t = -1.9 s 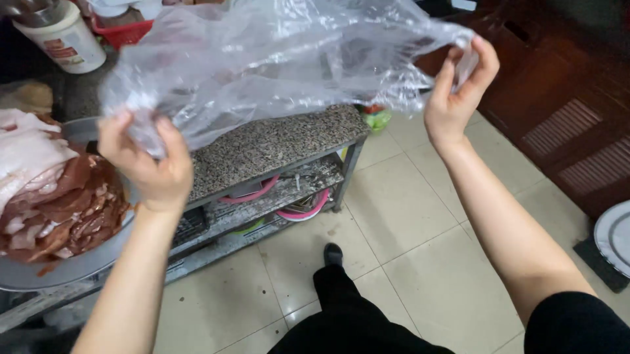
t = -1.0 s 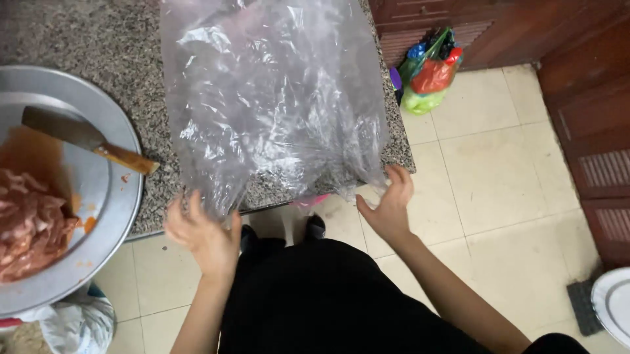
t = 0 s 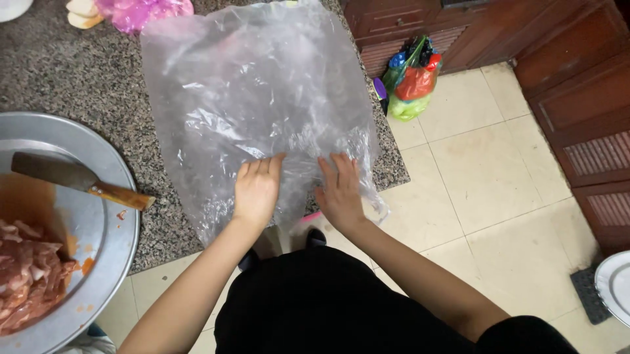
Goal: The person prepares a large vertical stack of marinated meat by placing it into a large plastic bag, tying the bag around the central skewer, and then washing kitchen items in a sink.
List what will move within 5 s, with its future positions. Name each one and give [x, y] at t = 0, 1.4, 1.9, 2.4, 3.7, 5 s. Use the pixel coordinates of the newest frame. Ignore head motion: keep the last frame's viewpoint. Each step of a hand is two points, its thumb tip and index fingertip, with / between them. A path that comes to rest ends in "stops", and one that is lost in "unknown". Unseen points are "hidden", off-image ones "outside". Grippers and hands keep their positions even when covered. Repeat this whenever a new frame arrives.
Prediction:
large clear plastic bag: [264, 116] [271, 165] [292, 154] [270, 127] [247, 171] [305, 171]
left hand: [271, 177]/[279, 152] [292, 131]/[281, 128] [316, 102]/[306, 101] [167, 32]/[165, 31] [218, 68]/[244, 96] [196, 219]/[170, 163]
right hand: [321, 186]/[325, 157] [399, 109]/[392, 98] [338, 175]/[358, 155] [403, 122]/[397, 122] [399, 122]/[391, 112] [365, 141]/[359, 149]

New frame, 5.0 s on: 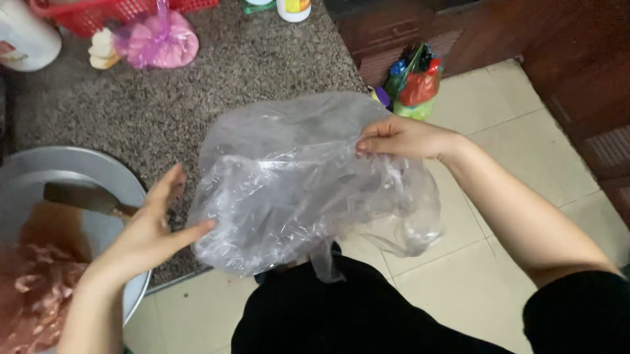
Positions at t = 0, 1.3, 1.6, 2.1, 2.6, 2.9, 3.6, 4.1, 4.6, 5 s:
large clear plastic bag: [310, 182] [311, 178] [314, 194] [288, 190] [255, 154] [249, 161] [270, 158] [285, 193] [295, 207] [294, 215]
left hand: [212, 229]/[188, 181] [319, 211]/[297, 185] [290, 188]/[290, 200] [221, 147]/[234, 159] [180, 148]/[188, 143] [170, 177]/[173, 169] [232, 161]/[167, 90] [202, 173]/[202, 164] [210, 181]/[190, 142] [244, 170]/[239, 125]
right hand: [365, 150]/[360, 158] [358, 188]/[357, 193] [361, 196]/[348, 194] [444, 125]/[445, 112] [339, 159]/[350, 138] [290, 145]/[304, 124] [309, 122]/[299, 121] [359, 151]/[352, 150] [366, 99]/[381, 137] [346, 127]/[330, 96]

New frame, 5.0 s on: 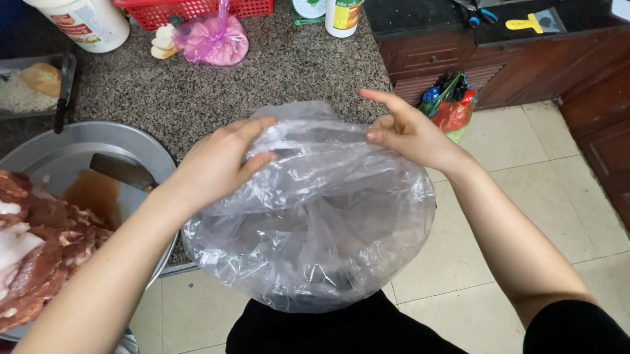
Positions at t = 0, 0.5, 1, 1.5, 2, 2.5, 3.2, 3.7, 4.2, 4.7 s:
large clear plastic bag: [310, 211] [303, 219] [307, 208] [285, 136] [281, 156] [296, 211] [307, 165] [304, 153] [315, 142] [306, 157]
left hand: [272, 161]/[274, 120] [246, 136]/[261, 162] [300, 209]/[278, 148] [201, 107]/[231, 118] [204, 149]/[239, 148] [118, 211]/[164, 196] [188, 150]/[205, 155] [261, 203]/[253, 191] [310, 225]/[310, 226] [271, 201]/[256, 185]
right hand: [370, 136]/[358, 107] [370, 149]/[357, 157] [354, 125]/[338, 134] [423, 121]/[420, 112] [363, 131]/[343, 139] [430, 153]/[410, 148] [467, 114]/[462, 117] [307, 174]/[285, 169] [303, 132]/[279, 115] [294, 187]/[278, 167]

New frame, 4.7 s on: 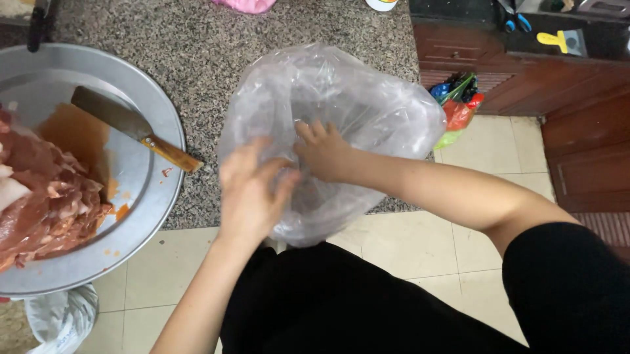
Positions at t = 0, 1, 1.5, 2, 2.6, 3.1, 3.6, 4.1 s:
large clear plastic bag: [320, 138] [297, 159] [308, 160] [312, 151] [322, 136] stops
stack of marinated meat on a metal skewer: [37, 197] [37, 197] [37, 197] [37, 197] [37, 197] [37, 197] [37, 197] outside
left hand: [308, 187]/[291, 166] [278, 180]/[254, 155] [311, 205]/[313, 194] [300, 195]/[306, 178] [178, 324]/[156, 309] outside outside outside
right hand: [310, 169]/[296, 145] [344, 176]/[330, 158] [313, 157]/[286, 142] [304, 148]/[287, 136] [231, 230]/[216, 217] [89, 251]/[91, 249] outside outside

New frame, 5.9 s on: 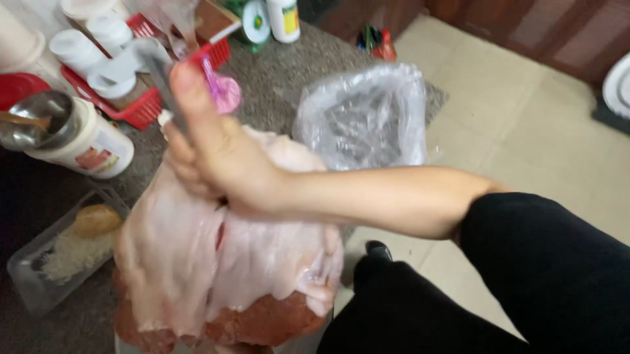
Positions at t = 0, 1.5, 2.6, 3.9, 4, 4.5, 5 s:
large clear plastic bag: [364, 118] [314, 94] [451, 75] [501, 2] outside [421, 43] [412, 25]
stack of marinated meat on a metal skewer: [231, 246] [329, 93] [363, 81] stops
right hand: [190, 74]/[210, 157] outside/[355, 22] [396, 113]/[388, 134] [420, 63]/[416, 66] [415, 48]/[411, 51] [364, 22]/[363, 30] outside

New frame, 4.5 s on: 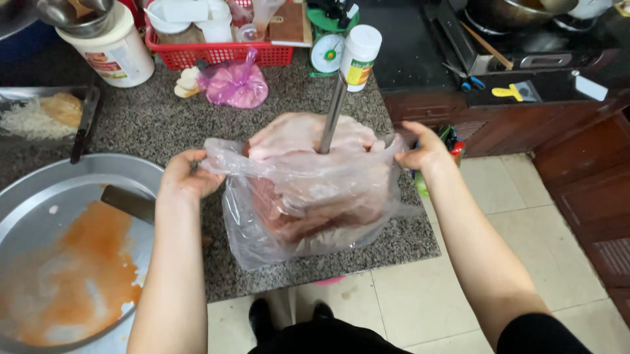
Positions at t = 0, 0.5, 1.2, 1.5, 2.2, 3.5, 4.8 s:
large clear plastic bag: [310, 197] [305, 170] [335, 266] [305, 210] [304, 215] [327, 218] [327, 209]
left hand: [204, 152]/[211, 146] [190, 34]/[189, 15] [169, 232]/[183, 200] outside/[164, 5] [93, 83]/[78, 54] [288, 102]/[228, 113] [314, 97]/[294, 101]
right hand: [402, 122]/[398, 128] [408, 74]/[411, 54] [494, 231]/[469, 212] [489, 69]/[480, 61] [476, 82]/[496, 96] [443, 111]/[431, 80] [437, 95]/[442, 75]

